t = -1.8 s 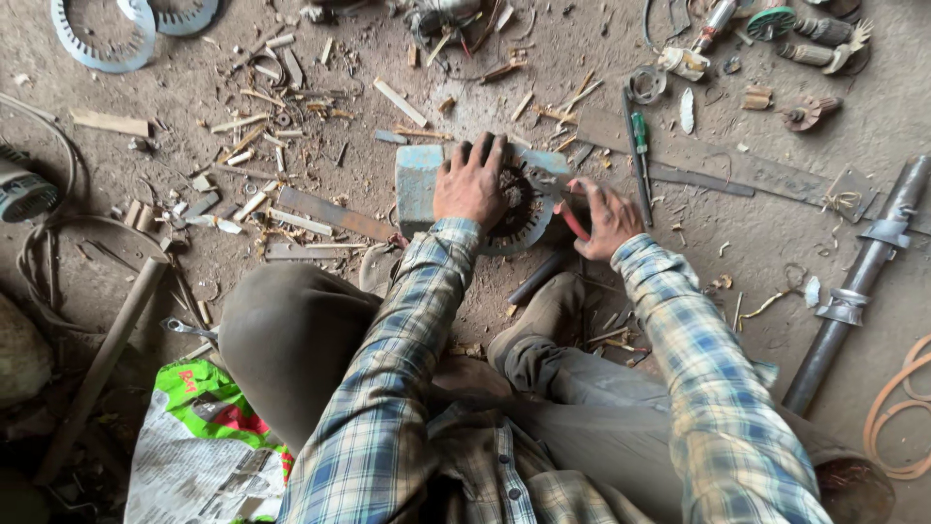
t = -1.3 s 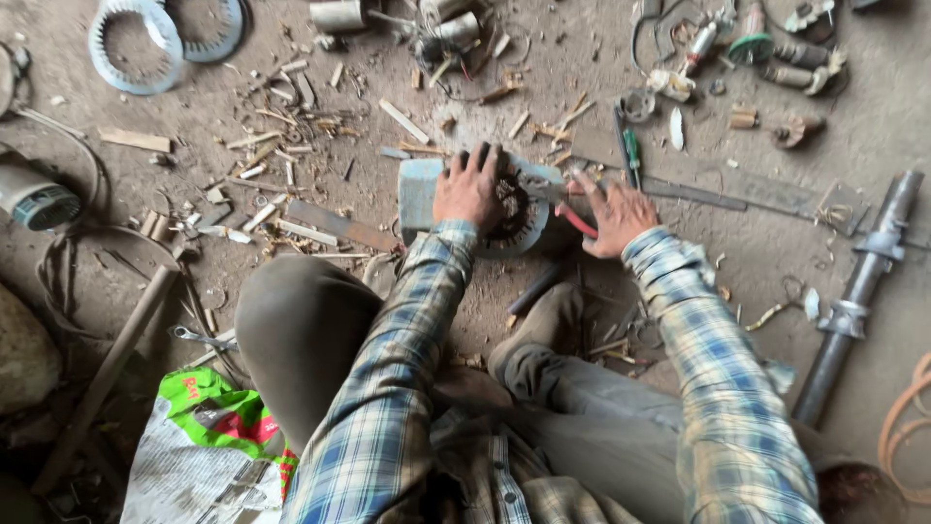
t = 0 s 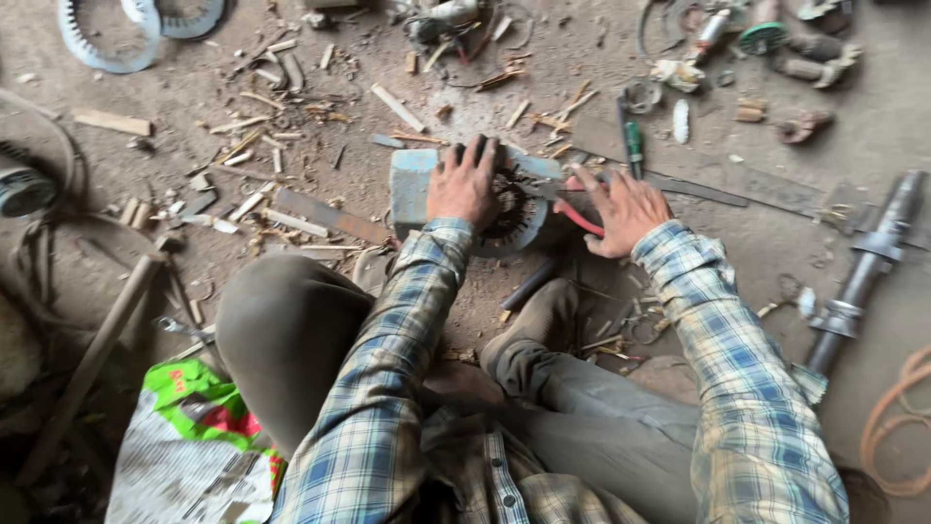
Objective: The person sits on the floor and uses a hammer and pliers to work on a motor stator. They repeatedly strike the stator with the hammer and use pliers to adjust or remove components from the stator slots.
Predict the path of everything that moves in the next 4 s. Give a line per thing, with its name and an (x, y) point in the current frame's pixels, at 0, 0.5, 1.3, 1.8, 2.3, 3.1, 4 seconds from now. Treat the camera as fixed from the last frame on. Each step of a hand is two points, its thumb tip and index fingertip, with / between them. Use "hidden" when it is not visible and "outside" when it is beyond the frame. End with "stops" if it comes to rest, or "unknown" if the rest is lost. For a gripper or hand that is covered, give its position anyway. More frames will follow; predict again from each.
red-handled pliers: (564, 201) (527, 185) (584, 195) (553, 192) (603, 177) (607, 191) (590, 170)
left hand: (477, 193)/(490, 139) (466, 187)/(492, 139) (464, 197)/(484, 140) (470, 200)/(486, 146) (490, 210)/(491, 148) (473, 196)/(490, 145) (473, 193)/(493, 143)
right hand: (593, 244)/(578, 165) (589, 239)/(575, 180) (590, 243)/(576, 161) (592, 238)/(568, 163) (581, 234)/(571, 176) (590, 247)/(578, 164) (605, 226)/(575, 160)

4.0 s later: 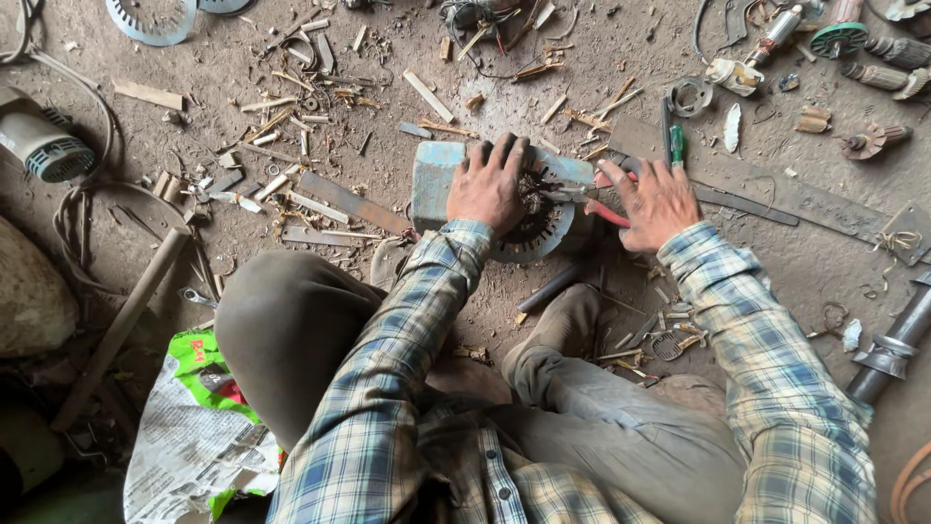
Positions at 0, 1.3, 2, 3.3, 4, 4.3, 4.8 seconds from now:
red-handled pliers: (589, 198) (700, 233) (692, 288) (686, 256) stops
metal hammer: (551, 288) (551, 288) (551, 288) (589, 283) (920, 307) (876, 256) (807, 225)
thin metal punch: hidden hidden (682, 173) (659, 170) (620, 180) (601, 175) (604, 168)
left hand: (493, 187)/(518, 135) (558, 206)/(563, 158) (697, 174)/(702, 149) (654, 197)/(670, 159) (621, 189)/(617, 185) (600, 180)/(604, 176) (586, 175)/(601, 169)
right hand: (631, 231)/(604, 160) (690, 202)/(721, 211) (670, 290)/(676, 281) (605, 247)/(616, 242) outside (801, 251)/(828, 228) (750, 230)/(776, 213)

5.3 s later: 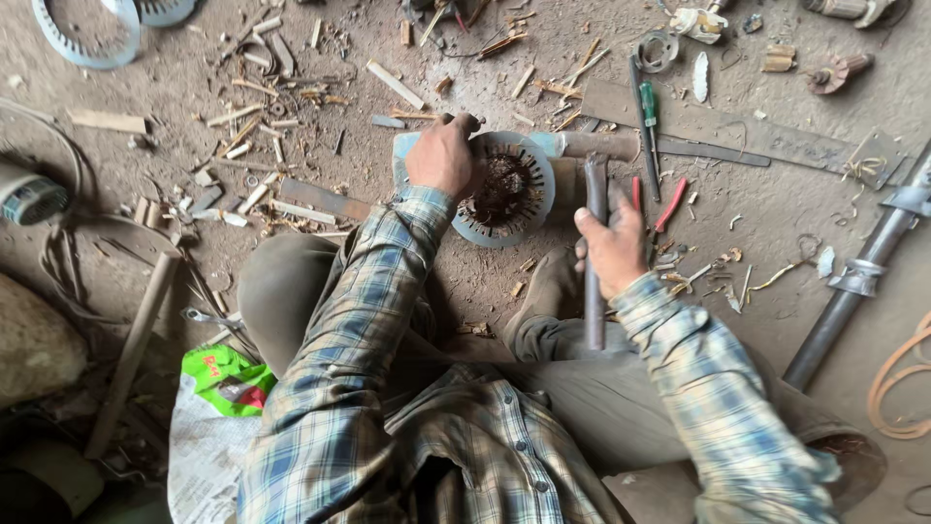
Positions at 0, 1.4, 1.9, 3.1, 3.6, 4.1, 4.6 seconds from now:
metal hammer: (596, 204) (544, 179) (621, 181) (657, 204) (653, 205) (649, 204) (643, 207)
thin metal punch: (474, 125) (470, 144) (533, 135) (543, 148) stops
left hand: (475, 139)/(465, 127) (464, 152)/(456, 156) (533, 146)/(537, 137) (524, 162)/(549, 142) (524, 172)/(551, 149) stops
right hand: (580, 216)/(607, 181) (563, 212)/(578, 175) (613, 212)/(636, 170) (623, 230)/(639, 194) (618, 232)/(639, 191) (615, 234)/(644, 184) (616, 231)/(648, 183)

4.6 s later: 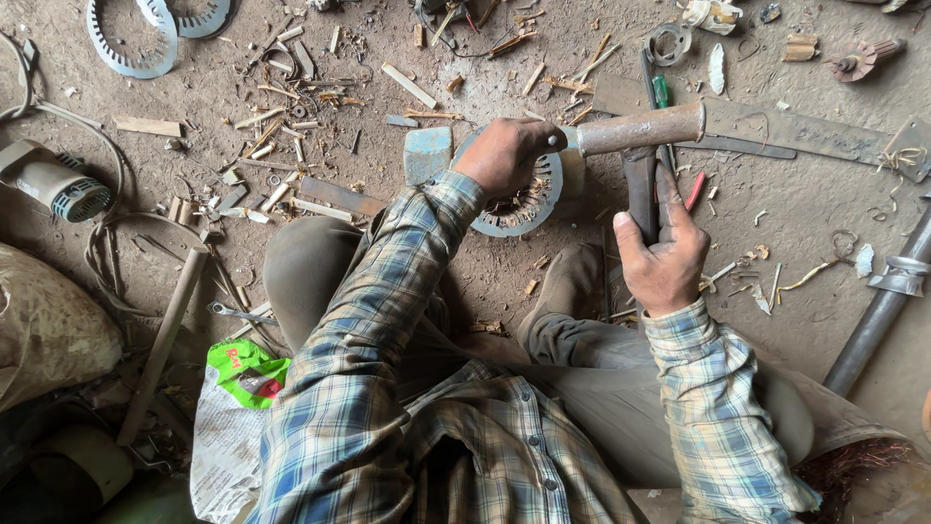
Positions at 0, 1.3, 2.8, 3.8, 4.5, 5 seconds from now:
metal hammer: (642, 178) (608, 182) (601, 173) (633, 176) (635, 172) (588, 168)
left hand: (528, 158)/(559, 135) (540, 148)/(563, 131) (536, 143)/(559, 124) (542, 139)/(564, 123) (540, 142)/(551, 136) (531, 151)/(543, 140)
right hand: (622, 216)/(656, 167) (613, 218)/(622, 169) (607, 209)/(619, 163) (624, 190)/(656, 158) (627, 194)/(658, 156) (608, 207)/(603, 157)

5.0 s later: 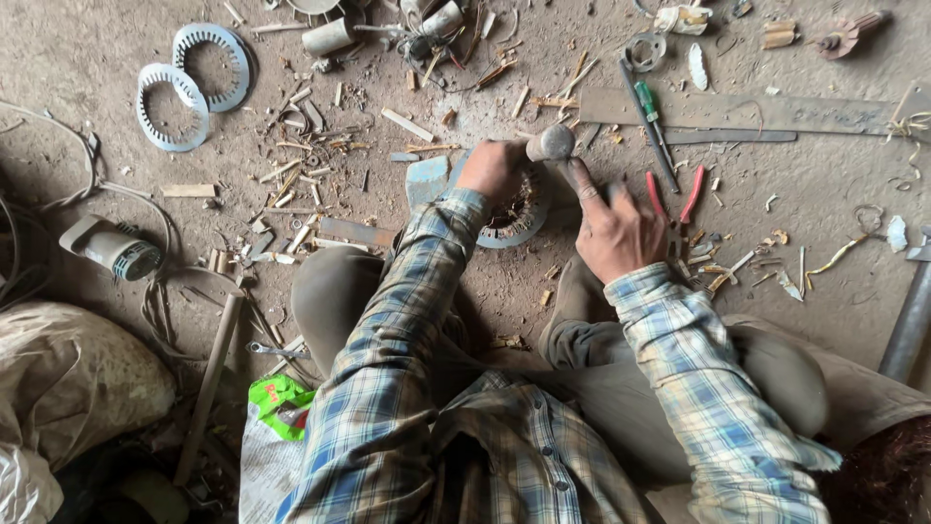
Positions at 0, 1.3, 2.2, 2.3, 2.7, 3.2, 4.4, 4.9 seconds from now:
red-handled pliers: (676, 215) (676, 215) (676, 215) (676, 215) (676, 215) (676, 215) (718, 153) (396, 209)
metal hammer: (569, 170) (565, 182) (567, 180) (588, 173) (581, 195) (536, 184) stops
round slotted motor stator: (502, 201) (502, 201) (502, 201) (502, 201) (503, 196) (484, 187) stops
left hand: (522, 165)/(532, 155) (516, 169)/(533, 143) (507, 165)/(520, 112) (513, 170)/(526, 116) (511, 158)/(525, 134) (544, 159)/(530, 140) (416, 156)/(400, 107) (377, 202)/(420, 168)
right hand: (595, 205)/(578, 157) (581, 210)/(572, 173) (580, 212)/(579, 170) (590, 210)/(602, 164) (570, 191)/(591, 161) (602, 188)/(616, 177) (737, 142)/(763, 157) (487, 238)/(469, 224)

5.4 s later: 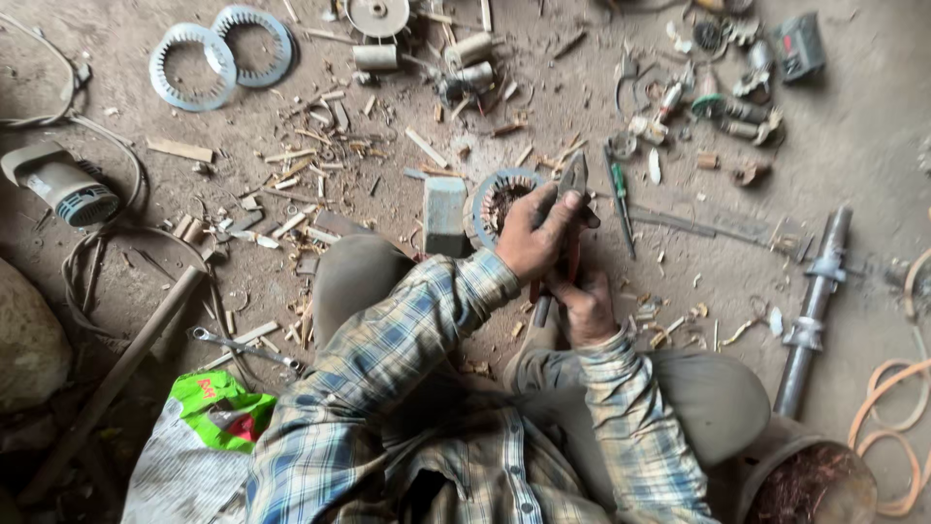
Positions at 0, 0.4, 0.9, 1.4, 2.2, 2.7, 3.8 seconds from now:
red-handled pliers: (570, 218) (586, 214) (580, 218) (563, 205) (556, 195) (543, 187) (523, 198)
metal hammer: (543, 306) (543, 306) (543, 306) (543, 306) (543, 306) (543, 306) (545, 229)
round slotted motor stator: (509, 207) (509, 207) (527, 196) (539, 187) stops
left hand: (574, 196)/(583, 200) (589, 219)/(604, 197) (560, 199)/(549, 167) (553, 221)/(536, 186) (545, 255)/(525, 198) (547, 245)/(514, 203) (509, 242)/(492, 200)
right hand: (553, 278)/(545, 265) (576, 264)/(586, 251) (566, 257)/(562, 241) (559, 253)/(555, 226) (551, 219)/(527, 211) (533, 220)/(515, 221) (552, 231)/(564, 228)

